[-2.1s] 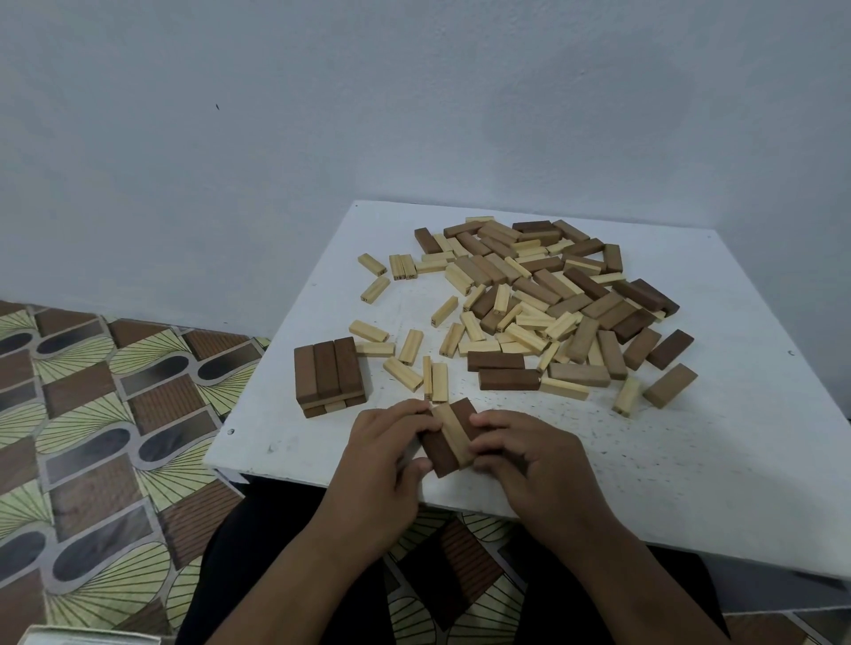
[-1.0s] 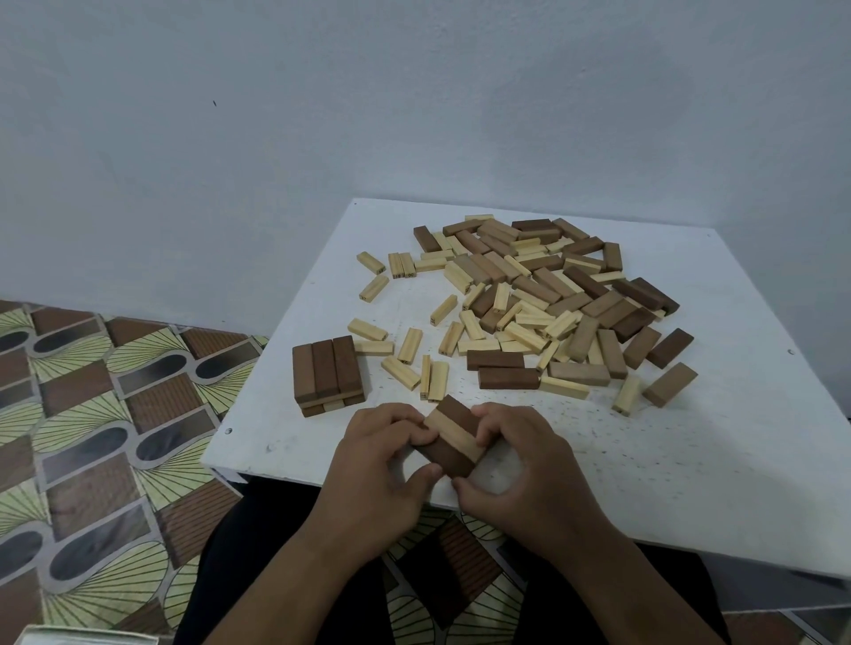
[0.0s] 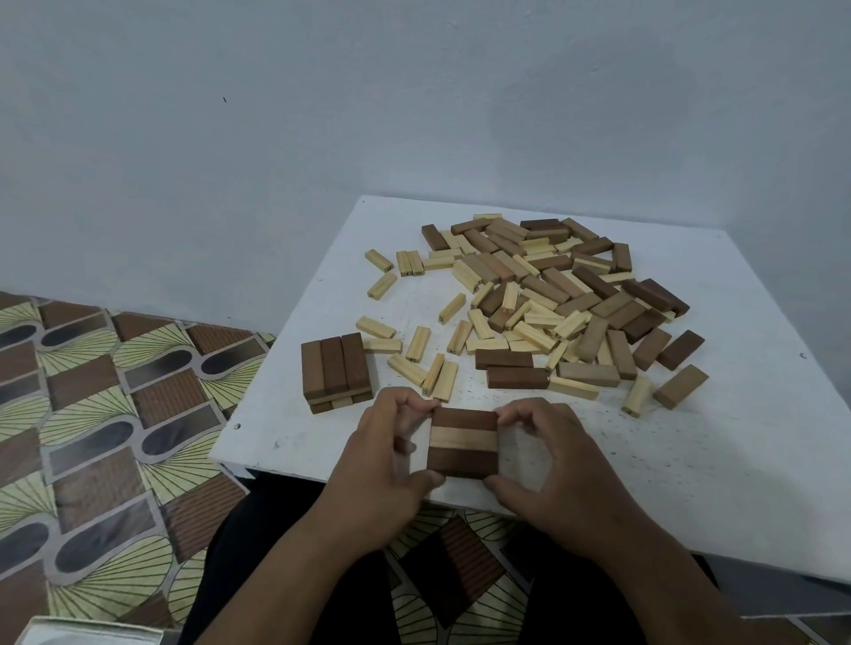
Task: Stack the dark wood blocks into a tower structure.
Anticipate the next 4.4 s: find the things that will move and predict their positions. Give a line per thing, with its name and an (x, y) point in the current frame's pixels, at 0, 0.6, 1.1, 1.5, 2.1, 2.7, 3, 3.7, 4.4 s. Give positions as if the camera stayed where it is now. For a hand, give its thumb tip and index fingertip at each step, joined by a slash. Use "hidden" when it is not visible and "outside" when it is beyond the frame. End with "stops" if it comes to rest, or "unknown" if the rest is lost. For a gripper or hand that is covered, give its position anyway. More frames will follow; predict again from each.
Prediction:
dark-light-dark row of three blocks: (463, 442) (359, 350) (336, 355) stops
pair of dark brown blocks: (511, 368) (511, 368) (511, 368) (511, 368) (511, 368) (525, 380) (528, 383) (488, 399) (484, 407)
pale tan wooden block: (589, 372) (589, 372) (589, 372) (589, 372) (589, 372) (579, 372) (585, 378) (582, 355) (517, 408)
left hand: (445, 474)/(430, 411) (335, 396)/(292, 332) (316, 391)/(276, 336) (316, 394)/(278, 329) (434, 383)/(441, 335) (525, 417)/(523, 390) (520, 407)/(523, 385) (494, 416)/(492, 392) (479, 441)/(493, 376)
right hand: (484, 486)/(496, 422) (391, 384)/(396, 331) (363, 380)/(364, 329) (359, 384)/(363, 325) (508, 408)/(499, 378) (610, 393)/(583, 365) (593, 397)/(582, 369) (580, 363)/(582, 353) (503, 415)/(502, 394)

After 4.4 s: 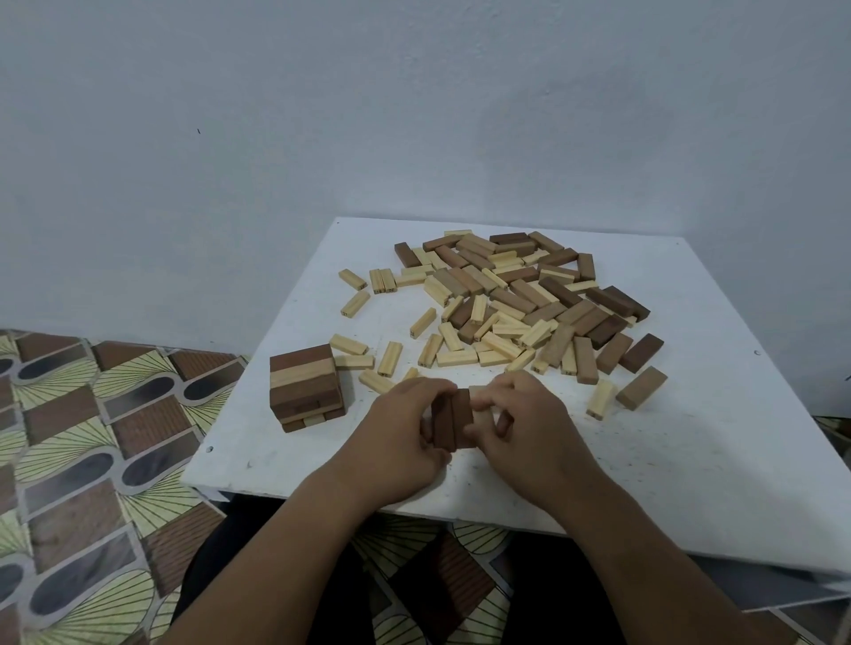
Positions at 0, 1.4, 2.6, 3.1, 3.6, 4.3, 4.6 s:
pair of dark brown blocks: (452, 418) (291, 363) (288, 371) stops
pale tan wooden block: (483, 416) (323, 352) (319, 362) stops
light brown wooden block: (642, 387) (642, 387) (642, 387) (642, 387) (642, 387) (649, 405) (661, 377)
left hand: (447, 451)/(459, 387) (295, 397)/(272, 318) (288, 396)/(262, 305) (285, 403)/(261, 313) (351, 370)/(353, 307) (608, 385)/(606, 357) (592, 375)/(601, 371)
right hand: (470, 424)/(469, 404) (317, 387)/(293, 327) (313, 395)/(291, 309) (323, 390)/(301, 323) (377, 375)/(369, 324) (620, 420)/(639, 412) (684, 398)/(688, 372)

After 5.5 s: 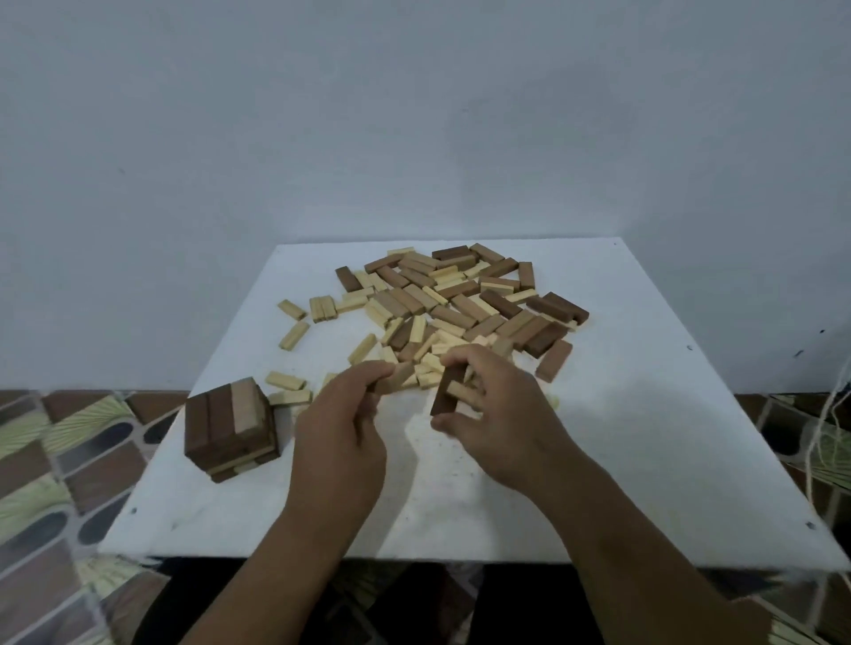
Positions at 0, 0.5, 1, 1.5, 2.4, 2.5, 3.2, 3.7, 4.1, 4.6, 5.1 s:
tan wooden block: (394, 378) (350, 478) (356, 480) (361, 473) (358, 476) (357, 475) (355, 487) (357, 520) (361, 519) (362, 518) (295, 467)
dark brown wooden block: (448, 390) (374, 472) (376, 476) (379, 472) (377, 474) (378, 473) (370, 476) (356, 497) (359, 494) (357, 495) (289, 443)
light brown wooden block: (465, 395) (386, 491) (403, 469) (398, 463) (393, 464) (394, 463) (381, 462) (354, 477) (354, 475) (352, 477) (281, 423)
left hand: (357, 403)/(388, 368) (327, 528)/(350, 477) (351, 519)/(357, 487) (354, 515)/(360, 489) (354, 519)/(357, 490) (354, 520)/(355, 493) (325, 513)/(353, 502) (338, 540)/(339, 447) (344, 535)/(328, 453) (346, 528)/(310, 461) (270, 491)/(235, 422)
right hand: (430, 426)/(435, 367) (367, 504)/(358, 443) (398, 473)/(400, 446) (392, 502)/(385, 474) (388, 502)/(385, 480) (388, 503)/(386, 479) (355, 529)/(379, 481) (382, 537)/(379, 487) (387, 531)/(386, 450) (388, 530)/(378, 453) (326, 481)/(315, 423)

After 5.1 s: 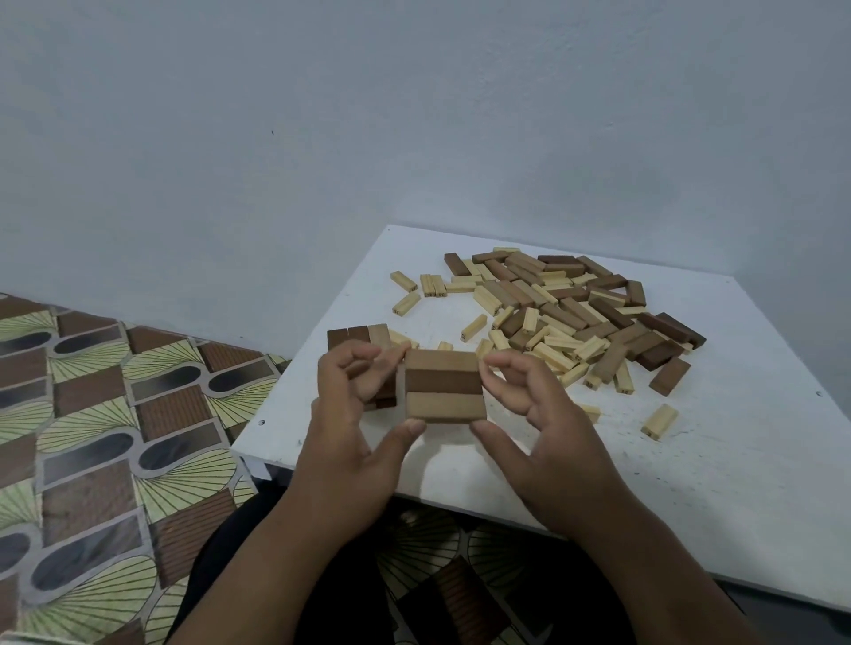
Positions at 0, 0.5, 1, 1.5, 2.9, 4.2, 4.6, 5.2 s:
tan wooden block: (445, 406) (368, 351) (364, 353) stops
dark brown wooden block: (443, 382) (365, 331) (361, 337) stops
light brown wooden block: (441, 360) (364, 315) (360, 323) stops
tan wooden block: (609, 360) (609, 360) (609, 360) (609, 360) hidden (487, 413) (483, 435) (489, 434)
dark brown wooden block: (660, 354) (660, 354) (660, 354) (660, 354) (653, 359) (545, 400) (521, 438) (511, 437)
reddish brown wooden block: (669, 376) (669, 376) (669, 376) (669, 376) (671, 377) (572, 400) (558, 417) (538, 440)
left hand: (424, 421)/(395, 352) (344, 368)/(306, 318) (339, 367)/(304, 324) (337, 371)/(301, 327) (649, 391)/(646, 341) (488, 442)/(493, 427) (501, 471)/(498, 431) (496, 468)/(498, 441)
right hand: (473, 425)/(483, 364) (397, 363)/(399, 316) (390, 361)/(395, 313) (389, 364)/(395, 313) (650, 382)/(649, 356) (539, 417)/(554, 392) (505, 475)/(524, 444) (524, 474)/(521, 440)

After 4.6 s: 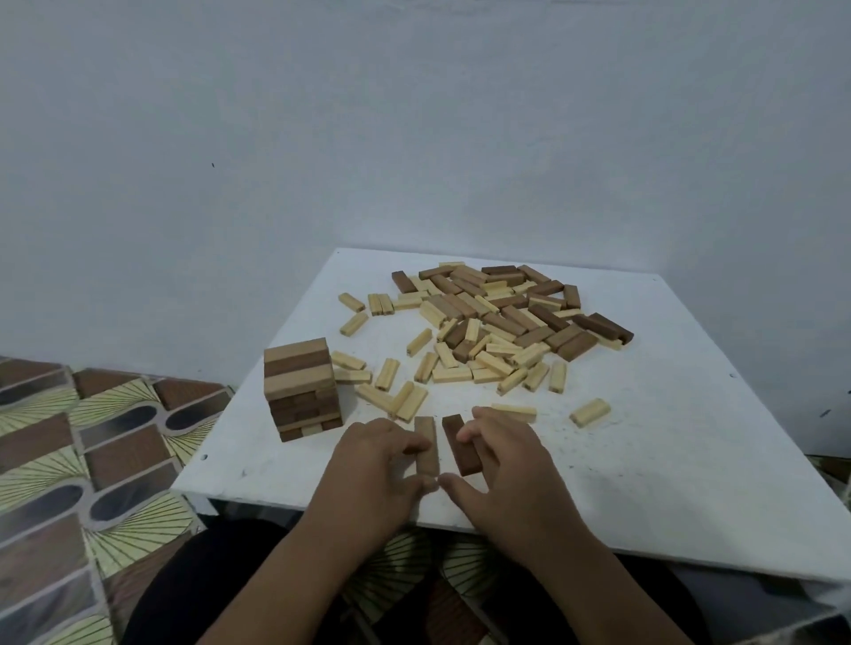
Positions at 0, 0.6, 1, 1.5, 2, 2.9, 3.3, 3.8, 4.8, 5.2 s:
tan wooden block: (425, 446) (431, 444) (430, 433) (428, 433) (426, 432) (288, 337) (269, 357) stops
dark brown wooden block: (460, 444) (452, 443) (452, 443) (447, 443) (446, 442) (312, 336) (289, 354) (294, 359) stops
reddish brown wooden block: (491, 420) (475, 445) (472, 435) (469, 439) (467, 433) (336, 330) (312, 344) (316, 349) stops
left hand: (441, 478)/(437, 440) (438, 476)/(437, 449) (439, 466)/(451, 438) (438, 472)/(442, 438) (437, 469)/(443, 441) (298, 371)/(280, 344) (274, 385)/(261, 362) (279, 388)/(264, 365) (271, 325)/(265, 302) (382, 260)/(382, 245)
right hand: (444, 481)/(460, 450) (463, 479)/(456, 446) (468, 473)/(454, 443) (453, 473)/(447, 444) (450, 476)/(453, 439) (329, 365)/(330, 331) (302, 379)/(304, 351) (307, 380)/(311, 353) (351, 351)/(357, 329) (436, 274)/(437, 267)

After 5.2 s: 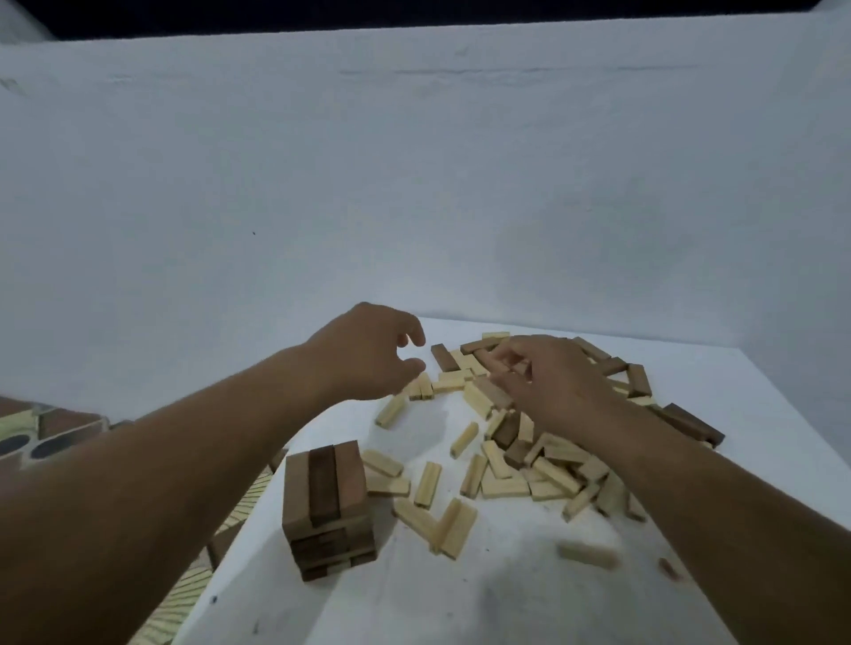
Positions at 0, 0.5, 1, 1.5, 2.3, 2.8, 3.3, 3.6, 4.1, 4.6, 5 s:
brown wooden block: (444, 358) (443, 361) (437, 363) (467, 325) (486, 602) (492, 610) (488, 606) (488, 607) (487, 610) (487, 621) outside
brown wooden block: hidden (481, 359) (473, 363) (492, 345) (521, 605) (533, 614) (518, 616) (515, 609) (512, 606) (507, 609) (507, 622)
medium brown wooden block: (477, 346) (472, 347) (473, 347) (500, 328) (556, 582) (555, 581) (539, 601) (537, 600) (533, 596) (525, 596) (504, 596)
left hand: (425, 359)/(425, 337) (445, 360)/(450, 349) (434, 364)/(433, 348) (485, 314)/(466, 330) (505, 606)/(490, 562) (465, 626)/(492, 615) (468, 634)/(490, 613) (476, 636)/(491, 619) (477, 638)/(483, 621) (478, 638)/(488, 611) outside/(492, 567)
right hand: (486, 370)/(487, 360) (481, 369)/(472, 343) (482, 364)/(479, 350) (511, 345)/(514, 343) (535, 583)/(538, 583) (560, 572)/(548, 548) outside/(527, 601) outside/(523, 591) outside/(516, 582) outside/(510, 586) outside/(535, 608)

